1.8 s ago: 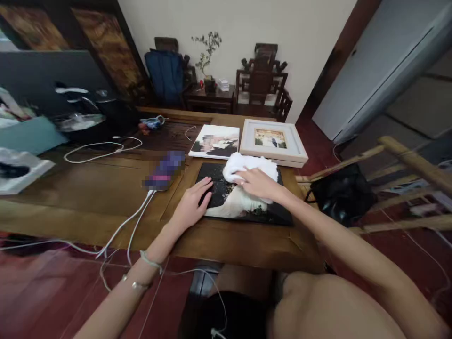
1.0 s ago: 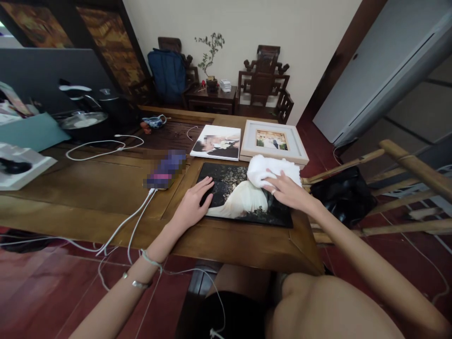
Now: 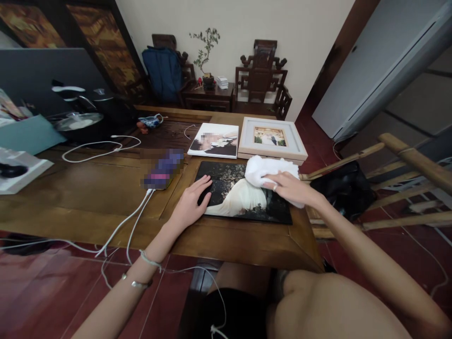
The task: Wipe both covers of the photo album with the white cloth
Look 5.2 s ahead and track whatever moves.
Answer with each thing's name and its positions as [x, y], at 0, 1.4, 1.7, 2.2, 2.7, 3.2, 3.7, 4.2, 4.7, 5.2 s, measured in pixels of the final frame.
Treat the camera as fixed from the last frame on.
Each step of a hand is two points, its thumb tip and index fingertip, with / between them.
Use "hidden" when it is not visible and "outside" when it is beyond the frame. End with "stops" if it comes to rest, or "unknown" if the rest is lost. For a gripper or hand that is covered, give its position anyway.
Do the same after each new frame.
white cloth: [271, 173] [248, 195] [253, 166] [243, 205] [221, 184] [245, 175] [222, 163] [265, 197] [252, 169] [253, 211]
left hand: [211, 193]/[216, 182] [211, 194]/[215, 182] [211, 194]/[215, 182] [211, 194]/[215, 182] [180, 181]/[189, 164] [208, 191]/[214, 182] stops
right hand: [266, 183]/[258, 181] [247, 215]/[236, 220] [238, 182]/[234, 177] [245, 227]/[232, 232] [212, 205]/[203, 202] [238, 191]/[232, 191] [211, 173]/[206, 174] [264, 222]/[255, 222] [240, 184]/[235, 182] [262, 239]/[250, 240]

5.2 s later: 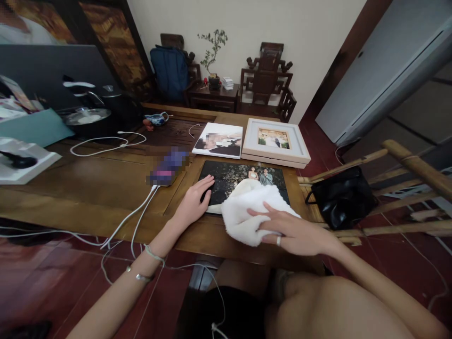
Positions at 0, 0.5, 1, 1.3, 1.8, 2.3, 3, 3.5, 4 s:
white cloth: [256, 211] [275, 171] [274, 218] [272, 175] [249, 207] [265, 177] [265, 182] [234, 165] [277, 205]
left hand: [212, 191]/[219, 182] [212, 191]/[218, 183] [212, 191]/[218, 183] [212, 191]/[218, 183] [209, 190]/[215, 180] [209, 187]/[213, 173] [213, 191]/[219, 182] stops
right hand: [263, 238]/[252, 240] [266, 184]/[260, 181] [275, 240]/[263, 237] [262, 180]/[255, 179] [249, 231]/[237, 237] [250, 189]/[244, 186] [260, 198]/[252, 196] [225, 174]/[218, 171] [274, 229]/[266, 229]

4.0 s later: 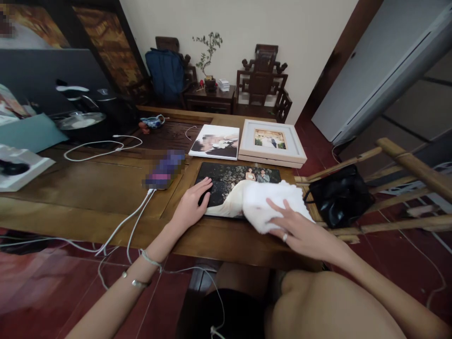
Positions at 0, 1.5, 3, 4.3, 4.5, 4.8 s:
white cloth: [274, 205] [229, 172] [244, 166] [271, 199] [269, 218] [260, 177]
left hand: [210, 194]/[216, 184] [201, 189]/[205, 172] [210, 193]/[215, 184] unknown
right hand: [272, 230]/[264, 230] [218, 190]/[211, 184] [235, 174]/[230, 172] [268, 220]/[260, 216] [272, 244]/[261, 241] [255, 190]/[247, 188]

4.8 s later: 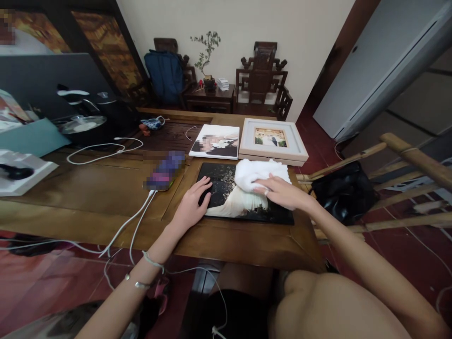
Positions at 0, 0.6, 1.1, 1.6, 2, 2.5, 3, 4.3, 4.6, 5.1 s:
white cloth: [261, 176] [247, 214] [240, 168] [238, 200] [231, 175] [236, 182] [250, 177] [395, 182] [322, 212] [316, 193]
wedding photo album with dark front and white back: [243, 192] [243, 192] [243, 192] [243, 192] [243, 192] [243, 192] [243, 192] [321, 150] [274, 188] [257, 190]
left hand: [211, 194]/[215, 185] [210, 193]/[215, 185] [210, 193]/[215, 185] [210, 193]/[215, 185] [195, 185]/[200, 168] [207, 191]/[214, 180] [210, 192]/[214, 183] [249, 207]/[250, 200] [222, 198]/[227, 193] unknown
right hand: [256, 189]/[248, 187] [245, 242]/[234, 246] [227, 182]/[222, 180] [234, 220]/[227, 224] [218, 192]/[212, 188] [230, 196]/[225, 198] [240, 190]/[234, 187] [346, 173]/[383, 160] [334, 183]/[326, 178] [326, 226]/[321, 231]

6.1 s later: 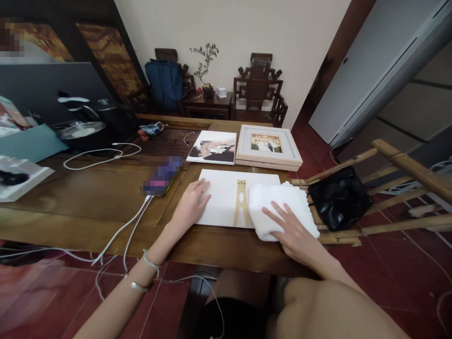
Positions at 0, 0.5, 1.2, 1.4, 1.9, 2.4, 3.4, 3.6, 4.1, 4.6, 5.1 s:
white cloth: [281, 210] [272, 188] [281, 226] [273, 194] [272, 190] [273, 200] [275, 205] [269, 179] [279, 226] [261, 180] [259, 218]
right hand: [285, 234]/[268, 236] [279, 206]/[261, 201] [308, 252]/[275, 252] [289, 209]/[266, 203] [283, 205]/[262, 200] [289, 218]/[264, 213] [290, 224]/[266, 225] [273, 193]/[253, 190] [300, 252]/[271, 252] [258, 196]/[242, 187] [270, 241]/[241, 241]

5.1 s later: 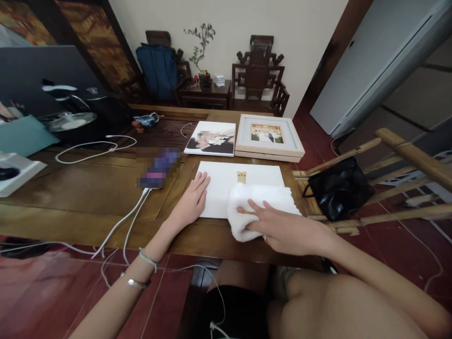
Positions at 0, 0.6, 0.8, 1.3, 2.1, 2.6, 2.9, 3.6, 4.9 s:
white cloth: [260, 210] [251, 185] [245, 214] [243, 171] [236, 170] [230, 208] [230, 164] [264, 166] [278, 198]
left hand: [207, 191]/[212, 177] [207, 191]/[211, 178] [207, 191]/[211, 178] [206, 191]/[211, 178] [204, 187]/[206, 173] [198, 182]/[205, 174] [208, 191]/[213, 181] stops
right hand: [271, 232]/[241, 232] [246, 207]/[228, 202] [252, 236]/[228, 239] [236, 188]/[224, 182] [225, 186]/[215, 179] [233, 231]/[227, 238] [224, 178]/[215, 180] [261, 169]/[247, 167] [291, 216]/[269, 215]

